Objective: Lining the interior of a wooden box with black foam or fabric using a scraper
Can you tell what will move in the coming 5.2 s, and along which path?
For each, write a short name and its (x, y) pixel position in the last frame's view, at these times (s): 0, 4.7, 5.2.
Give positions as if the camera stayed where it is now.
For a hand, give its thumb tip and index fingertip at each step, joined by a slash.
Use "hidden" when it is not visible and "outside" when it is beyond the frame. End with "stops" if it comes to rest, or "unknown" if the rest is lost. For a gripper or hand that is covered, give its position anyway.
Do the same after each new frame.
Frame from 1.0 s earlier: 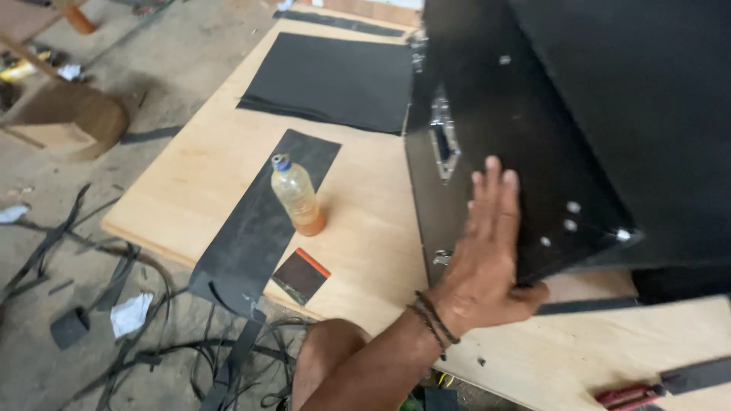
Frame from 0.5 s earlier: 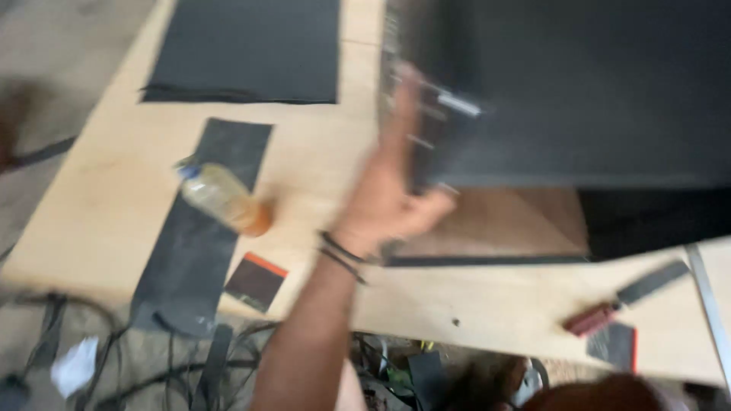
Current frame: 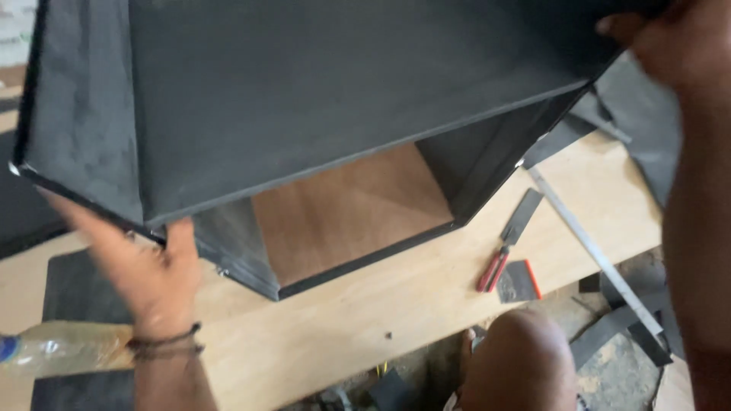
large black case with metal latches: (331, 126) (273, 149) (273, 149)
black foam lining sheet: hidden (553, 120) (616, 88)
right hand: (623, 21)/outside (554, 186)/(563, 185) outside

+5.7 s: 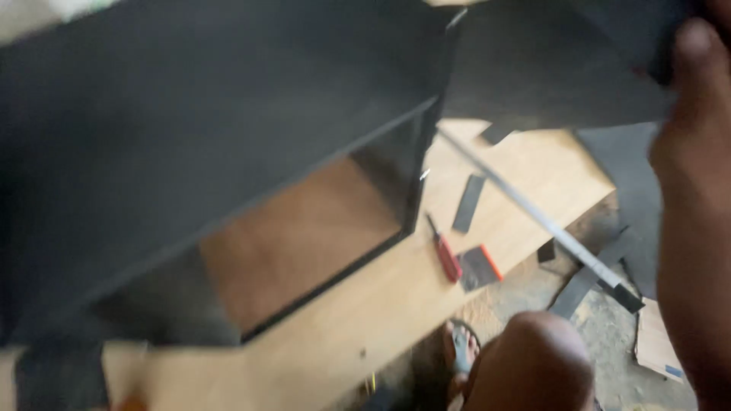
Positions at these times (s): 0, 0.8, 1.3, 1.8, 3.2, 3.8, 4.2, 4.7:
black foam lining sheet: (560, 69) (496, 333) (392, 410) (352, 288) (299, 236) (297, 225) (291, 215) (257, 245)
left hand: (83, 401)/(79, 384) (361, 371)/(364, 311) outside outside (215, 272)/(194, 251) (291, 303)/(283, 282) (281, 298)/(275, 284) (292, 304)/(280, 288)
right hand: (682, 43)/(689, 5) (650, 340)/(635, 318) unknown

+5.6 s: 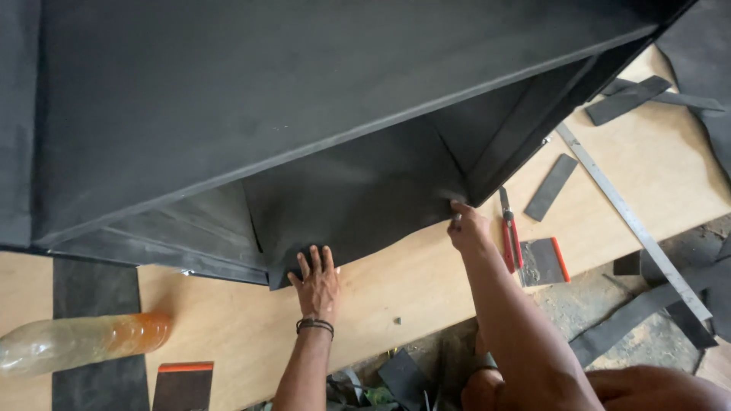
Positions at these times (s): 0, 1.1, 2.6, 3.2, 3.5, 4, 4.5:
black foam lining sheet: (354, 194) (339, 184) (329, 171) (281, 234) stops
metal scraper with orange grip: (543, 261) (543, 261) (528, 248) (427, 252) (385, 271) (409, 256) (415, 257)
red utility knife: (509, 234) (511, 214) (550, 208) (550, 208) (550, 208) hidden hidden
left hand: (334, 268)/(325, 247) (333, 268)/(321, 243) (335, 273)/(319, 239) (422, 306)/(410, 301) (373, 329)/(362, 317) (375, 331)/(367, 322) (378, 330)/(369, 315)
right hand: (455, 204)/(460, 211) (497, 236)/(512, 223) (529, 249)/(537, 237) (441, 262)/(435, 238) (404, 280)/(395, 257) (440, 249)/(426, 231) (443, 244)/(426, 225)

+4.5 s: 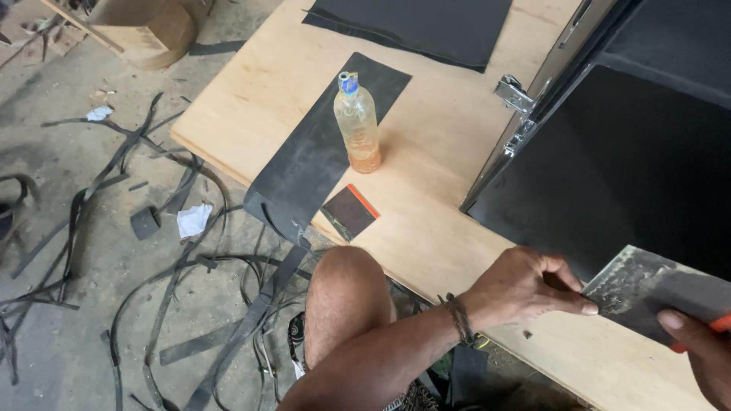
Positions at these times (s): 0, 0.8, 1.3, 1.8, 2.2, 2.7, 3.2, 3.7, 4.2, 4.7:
metal scraper with orange grip: (660, 299) (662, 299) (663, 306) (672, 315) (658, 312) (653, 308) (655, 311) (657, 316) (656, 315) (641, 330)
left hand: (581, 311)/(573, 296) (586, 307)/(567, 295) (582, 312)/(572, 303) (591, 323)/(600, 304) (588, 313)/(578, 300) (593, 307)/(588, 303) (596, 307)/(586, 296) (600, 313)/(603, 292) (605, 314)/(596, 306) (587, 339)/(566, 323)
right hand: (667, 319)/(659, 290) (664, 320)/(668, 294) (669, 322)/(664, 300) (674, 333)/(666, 305) (667, 332)/(665, 304) (667, 338)/(672, 311) (665, 337)/(672, 318) (670, 342)/(664, 306) (665, 340)/(666, 301) (647, 352)/(645, 324)

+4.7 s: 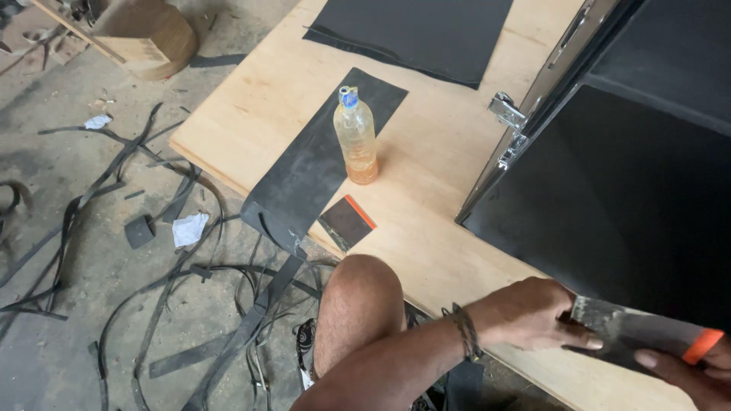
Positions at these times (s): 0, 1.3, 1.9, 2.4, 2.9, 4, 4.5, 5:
metal scraper with orange grip: (640, 340) (657, 349) (649, 337) (658, 347) stops
left hand: (587, 347)/(566, 332) (611, 356)/(615, 346) (601, 348)/(581, 326) (616, 354)/(631, 340) (610, 356)/(615, 336) (613, 355)/(613, 343) (615, 358)/(627, 340) (612, 355)/(621, 334)
right hand: (646, 364)/(643, 336) (666, 370)/(663, 336) (663, 363)/(658, 334) (667, 368)/(665, 336) (673, 375)/(655, 325) (663, 374)/(661, 355) (661, 372)/(658, 345) (663, 372)/(662, 342)

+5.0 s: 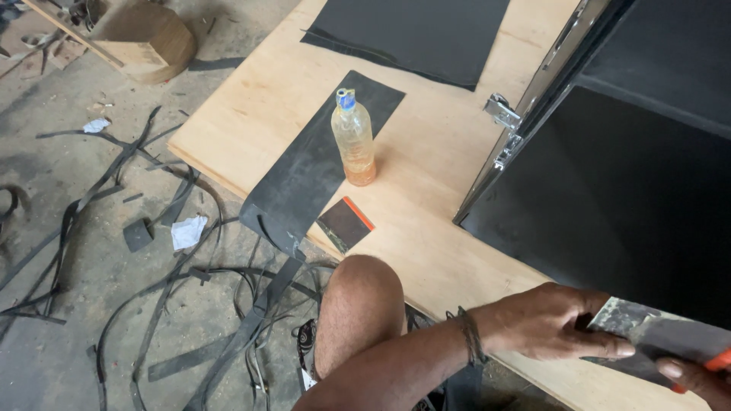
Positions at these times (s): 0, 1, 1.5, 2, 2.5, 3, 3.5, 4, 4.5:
metal scraper with orange grip: (657, 342) (652, 342) (650, 353) (653, 350) (643, 348) (640, 349) (646, 349) (649, 353) (642, 353)
left hand: (613, 351)/(622, 329) (609, 354)/(606, 338) (602, 363)/(591, 336) (601, 364)/(595, 338) (592, 360)/(595, 334) stops
right hand: (666, 367)/(665, 337) (657, 373)/(666, 345) (657, 378)/(654, 354) (654, 378)/(651, 353) (646, 374)/(650, 345) (642, 373)/(642, 344) (648, 373)/(649, 345) (650, 373)/(653, 348) (648, 379)/(648, 353)

